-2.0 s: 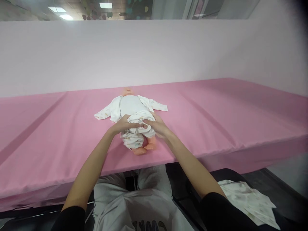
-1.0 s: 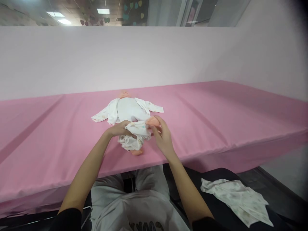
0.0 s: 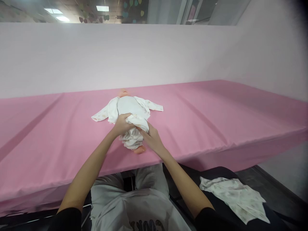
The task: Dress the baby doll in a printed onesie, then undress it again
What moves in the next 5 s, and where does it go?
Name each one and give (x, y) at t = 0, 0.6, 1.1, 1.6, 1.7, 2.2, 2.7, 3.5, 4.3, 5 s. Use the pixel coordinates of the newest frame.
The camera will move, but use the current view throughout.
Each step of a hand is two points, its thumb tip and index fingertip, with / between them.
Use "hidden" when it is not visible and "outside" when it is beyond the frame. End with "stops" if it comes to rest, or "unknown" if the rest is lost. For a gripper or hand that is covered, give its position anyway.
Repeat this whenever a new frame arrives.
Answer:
left hand: (136, 125)/(136, 122) (137, 123)/(136, 123) (135, 130)/(140, 114) (133, 135)/(140, 114) (133, 134)/(140, 114) (139, 126)/(138, 112) (141, 122)/(139, 113) (140, 125)/(136, 112) (128, 121)/(123, 126) (125, 127)/(116, 128)

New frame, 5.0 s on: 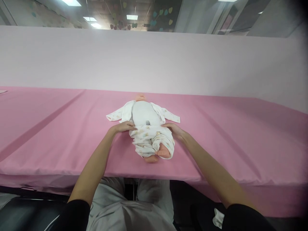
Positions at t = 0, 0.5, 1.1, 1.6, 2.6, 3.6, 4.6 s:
white printed baby pants: (152, 140) (152, 138) (150, 135) (150, 131) (147, 126) stops
left hand: (138, 131)/(129, 130) (136, 122)/(134, 125) (134, 117)/(128, 123) (134, 111)/(132, 117) (134, 106)/(131, 111) (133, 121)/(133, 116) (130, 120)/(130, 120)
right hand: (161, 127)/(159, 127) (165, 123)/(161, 123) (160, 116)/(157, 115) (156, 112)/(159, 116) (154, 107)/(159, 111) (158, 121)/(156, 117) (154, 117)/(160, 116)

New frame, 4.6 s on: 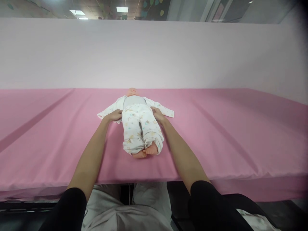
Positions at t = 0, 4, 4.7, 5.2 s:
left hand: (121, 119)/(121, 119) (124, 104)/(123, 106) (124, 104)/(123, 106) (127, 100)/(128, 104)
right hand: (147, 114)/(153, 113) (148, 104)/(151, 106) (147, 100)/(149, 105) (147, 99)/(150, 102)

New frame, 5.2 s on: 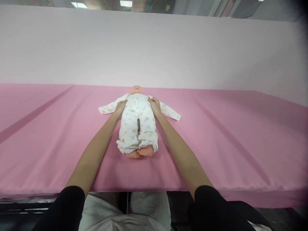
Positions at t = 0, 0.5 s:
left hand: (128, 100)/(129, 104) (127, 109)/(129, 109)
right hand: (149, 99)/(152, 103) (151, 108)/(154, 109)

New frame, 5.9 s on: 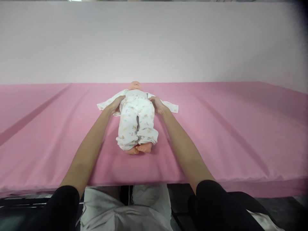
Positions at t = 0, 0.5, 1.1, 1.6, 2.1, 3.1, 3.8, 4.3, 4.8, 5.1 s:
left hand: (126, 97)/(127, 101) (123, 99)/(124, 100) (120, 106)/(118, 104) (114, 94)/(113, 95) (142, 107)/(143, 102) (136, 89)/(135, 89) (136, 90)/(136, 90) (136, 90)/(136, 90) stops
right hand: (147, 102)/(151, 103) (147, 100)/(148, 100) (152, 105)/(152, 104) (158, 96)/(159, 94) (136, 98)/(134, 95) (141, 88)/(138, 89) (140, 89)/(137, 91) (138, 88)/(137, 90) (136, 92)/(136, 92) (135, 90)/(137, 91)

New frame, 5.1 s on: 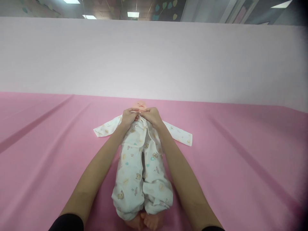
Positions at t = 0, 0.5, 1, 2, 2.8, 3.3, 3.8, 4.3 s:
left hand: (140, 113)/(139, 111) (141, 116)/(142, 111) (142, 119)/(142, 121) (144, 118)/(143, 120) (144, 119)/(142, 114) (143, 116)/(141, 110) (143, 116)/(143, 112) (142, 118)/(143, 111)
right hand: (141, 114)/(143, 116) (142, 112)/(145, 115) (149, 120)/(145, 115) (149, 119)/(145, 113) (148, 120)/(143, 116) (147, 118)/(147, 111) (147, 115)/(145, 114) (146, 118)/(144, 114)

